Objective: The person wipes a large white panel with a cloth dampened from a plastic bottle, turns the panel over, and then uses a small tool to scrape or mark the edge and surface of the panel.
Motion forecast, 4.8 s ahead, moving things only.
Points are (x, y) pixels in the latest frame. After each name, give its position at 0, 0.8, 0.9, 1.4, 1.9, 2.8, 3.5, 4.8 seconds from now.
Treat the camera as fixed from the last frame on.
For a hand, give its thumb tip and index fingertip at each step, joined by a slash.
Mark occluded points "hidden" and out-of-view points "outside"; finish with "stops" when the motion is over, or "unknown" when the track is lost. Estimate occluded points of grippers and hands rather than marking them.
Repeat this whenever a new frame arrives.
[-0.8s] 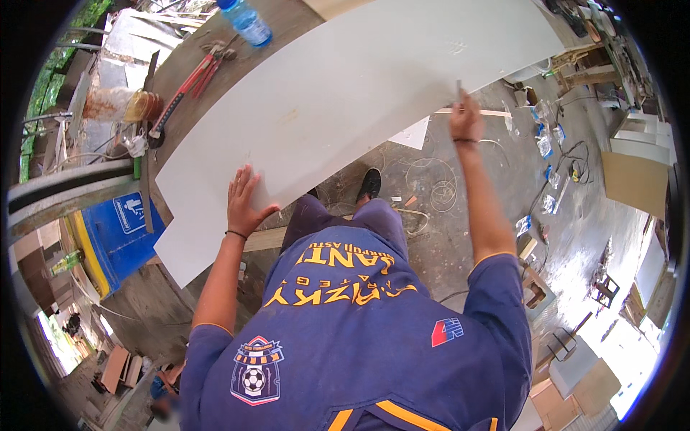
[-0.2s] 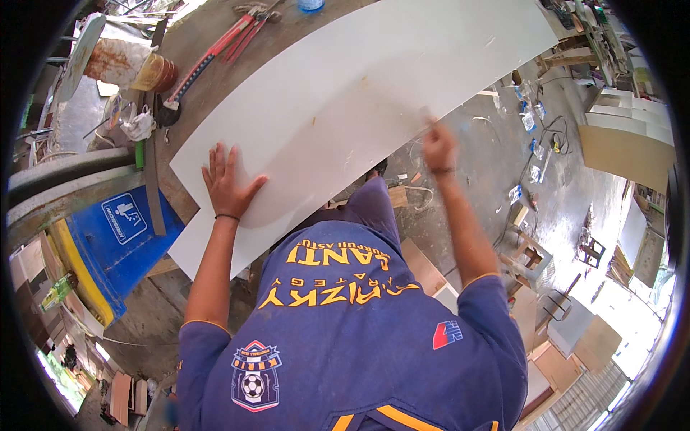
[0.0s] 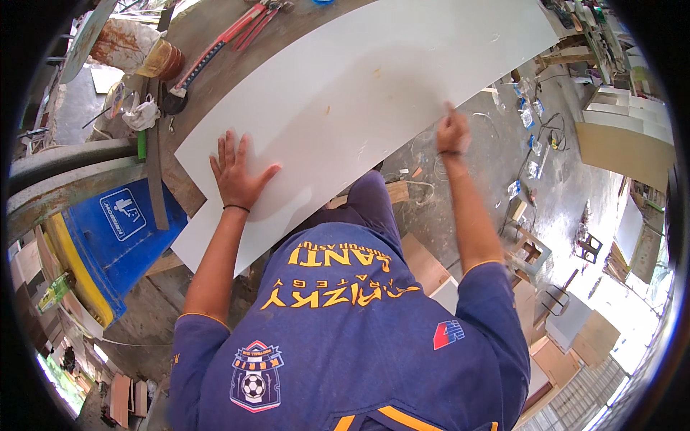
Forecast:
small metal scraping tool: (450, 109) (327, 198) (360, 160) (303, 194) (320, 185) (378, 149) (390, 143) (322, 194)
left hand: (276, 167)/(245, 135) (221, 209)/(198, 198) (220, 208)/(197, 198) (221, 202)/(199, 192) (220, 197)/(191, 174) unknown
right hand: (447, 118)/(446, 102) (335, 200)/(326, 190) (364, 170)/(354, 160) (325, 199)/(308, 186) (330, 193)/(318, 179) (381, 167)/(371, 148) (389, 163)/(384, 146) (333, 202)/(315, 189)

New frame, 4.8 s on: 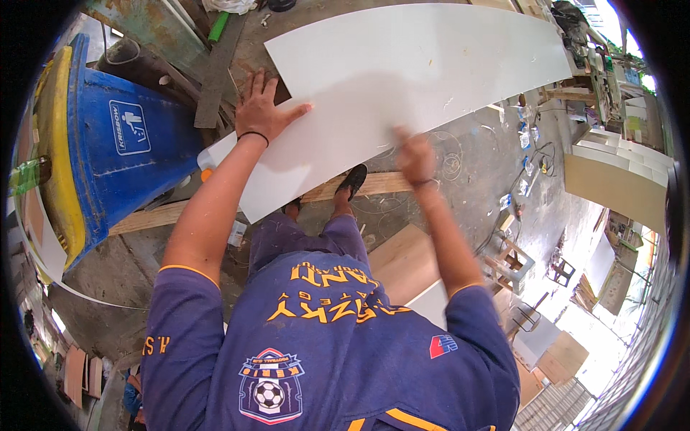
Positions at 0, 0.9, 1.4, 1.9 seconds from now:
small metal scraping tool: (398, 135) (451, 114) (440, 112) (373, 161)
right hand: (405, 146)/(395, 127) (446, 132)/(443, 113) (430, 124)/(438, 111) (373, 169)/(372, 154)

